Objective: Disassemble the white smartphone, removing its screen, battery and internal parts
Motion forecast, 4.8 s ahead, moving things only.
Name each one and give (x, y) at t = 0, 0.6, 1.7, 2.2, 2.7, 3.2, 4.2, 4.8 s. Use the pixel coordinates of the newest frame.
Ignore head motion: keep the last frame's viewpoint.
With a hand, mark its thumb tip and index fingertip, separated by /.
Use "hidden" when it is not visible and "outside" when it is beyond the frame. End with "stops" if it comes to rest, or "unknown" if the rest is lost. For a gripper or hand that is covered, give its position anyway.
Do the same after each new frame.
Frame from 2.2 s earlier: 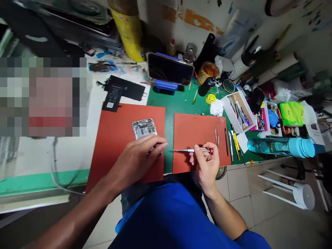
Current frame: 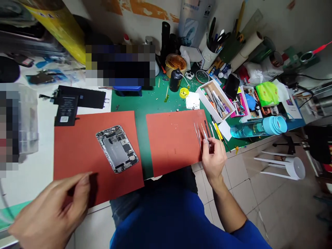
opened smartphone chassis: (117, 149) (117, 149) (114, 158) (117, 164) (122, 163) (116, 160) (111, 154) (110, 154)
small dark rectangular phone part: hidden hidden hidden hidden hidden (118, 179) (168, 127) (168, 121)
left hand: (89, 185)/(94, 168) (91, 172)/(93, 160) (81, 178)/(93, 159) (93, 162)/(117, 151) (100, 160)/(123, 151) (93, 155)/(120, 146) (85, 151)/(117, 138) (84, 151)/(117, 138)
right hand: (206, 142)/(205, 141) (174, 159)/(174, 156) (129, 164)/(133, 169) (117, 193)/(109, 197) (120, 188)/(115, 194) (117, 180)/(114, 180) (175, 122)/(172, 123) (171, 119)/(170, 122)

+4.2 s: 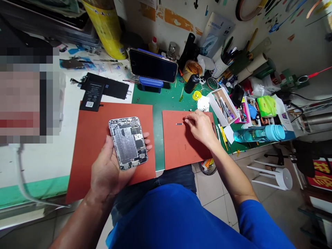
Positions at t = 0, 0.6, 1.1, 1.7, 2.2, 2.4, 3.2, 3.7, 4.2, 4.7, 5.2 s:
opened smartphone chassis: (128, 142) (127, 142) (127, 143) (124, 142) (125, 142) (130, 142) (131, 145) (137, 146) stops
black spudger: (214, 136) (214, 136) (214, 136) (214, 136) (214, 131) (217, 132) (197, 136) (163, 137) (163, 137) (164, 137) (161, 137)
left hand: (108, 136)/(135, 128) (107, 136)/(135, 128) (107, 136)/(135, 129) (107, 134)/(134, 129) (116, 130)/(130, 126) (113, 134)/(139, 129) (144, 156)/(138, 131) (148, 157)/(140, 132) stops
right hand: (187, 120)/(183, 121) (184, 117)/(182, 120) (186, 118)/(182, 122) (228, 121)/(228, 128) (218, 135)/(216, 137) (215, 135)/(214, 138) (194, 140)/(190, 139) (153, 142)/(158, 144) stops

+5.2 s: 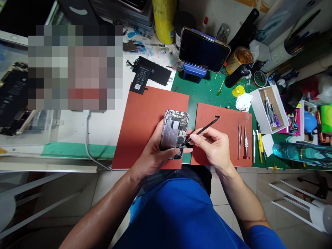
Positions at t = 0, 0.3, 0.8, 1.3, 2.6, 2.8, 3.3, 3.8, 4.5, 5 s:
opened smartphone chassis: (174, 133) (174, 133) (174, 133) (173, 132) (172, 130) (173, 130) (171, 132) (171, 132) (179, 141) (188, 164)
black spudger: (202, 131) (200, 129) (210, 129) (191, 149) (257, 132) (262, 136) (254, 126) stops
metal tweezers: (240, 141) (240, 141) (240, 141) (240, 141) (240, 141) (240, 141) (237, 135) (229, 151) (243, 141) (215, 144)
left hand: (184, 148)/(177, 117) (184, 148)/(178, 118) (186, 149)/(178, 120) (184, 150)/(176, 121) (183, 143)/(177, 115) (185, 144)/(177, 113) (183, 149)/(174, 117) (184, 147)/(173, 116) (187, 162)/(186, 135) (179, 152)/(187, 136)
right hand: (190, 136)/(192, 137) (190, 134)/(193, 138) (204, 133)/(202, 135) (184, 148)/(180, 148) (248, 114)/(247, 119) (252, 118)/(249, 125) (237, 142)/(235, 136) (231, 152)/(224, 154) (241, 147)/(231, 144) (198, 159)/(198, 159)

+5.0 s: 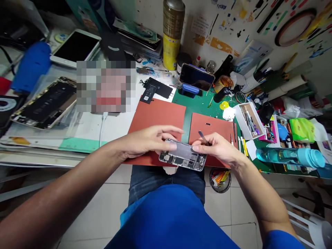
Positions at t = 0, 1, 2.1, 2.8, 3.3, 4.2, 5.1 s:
opened smartphone chassis: (183, 156) (177, 158) (178, 158) (179, 157) (179, 152) (178, 148) (177, 149)
metal tweezers: (203, 138) (203, 151) (196, 150) (198, 155) (196, 155) (195, 156) (189, 152)
left hand: (176, 144)/(183, 135) (170, 144)/(177, 140) (171, 150)/(178, 142) (169, 149)/(175, 140) (169, 152)/(169, 139) (170, 153)/(168, 142) (167, 149)/(169, 139)
right hand: (191, 149)/(191, 153) (203, 149)/(201, 149) (195, 149)/(195, 149) (195, 155)/(199, 153) (194, 156)/(196, 155) (192, 157)/(194, 157) (190, 152)/(191, 154)

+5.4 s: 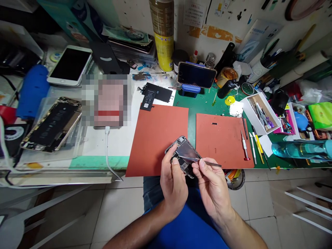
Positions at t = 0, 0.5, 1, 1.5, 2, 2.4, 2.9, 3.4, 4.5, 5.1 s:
opened smartphone chassis: (184, 157) (186, 159) (188, 159) (188, 161) (185, 165) (170, 167) (176, 185) (178, 147) (179, 152) (180, 152)
metal tweezers: (200, 161) (203, 160) (204, 161) (207, 159) (241, 163) (238, 137) (236, 141) stops
left hand: (173, 158)/(174, 146) (174, 159)/(174, 147) (176, 159)/(177, 146) (177, 158)/(177, 144) (175, 155)/(171, 142) (173, 153)/(167, 137) (182, 174)/(185, 143) (146, 127)/(162, 125) (180, 157)/(181, 138) (189, 162)/(184, 140)
right hand: (200, 160)/(202, 160) (202, 159)/(203, 158) (202, 159)/(204, 159) (205, 157)/(206, 158) (234, 161)/(233, 158) (238, 153)/(230, 145) (205, 158)/(197, 156) (199, 158)/(195, 156) (192, 160)/(186, 161) (195, 165)/(186, 163)

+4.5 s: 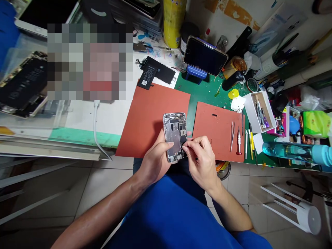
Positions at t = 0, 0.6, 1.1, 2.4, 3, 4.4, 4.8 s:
opened smartphone chassis: (175, 137) (177, 138) (178, 137) (170, 120) (170, 120) (173, 123) (173, 123)
left hand: (177, 143)/(179, 124) (185, 149)/(182, 126) (186, 149)/(184, 127) (181, 129)/(176, 110) (182, 131)/(176, 111) (179, 135)/(178, 114) (179, 135)/(178, 115)
right hand: (188, 147)/(182, 148) (191, 152)/(181, 149) (188, 156)/(180, 158) (219, 120)/(214, 122) (225, 119)/(218, 121) (185, 135)/(177, 133) (185, 135)/(177, 133)

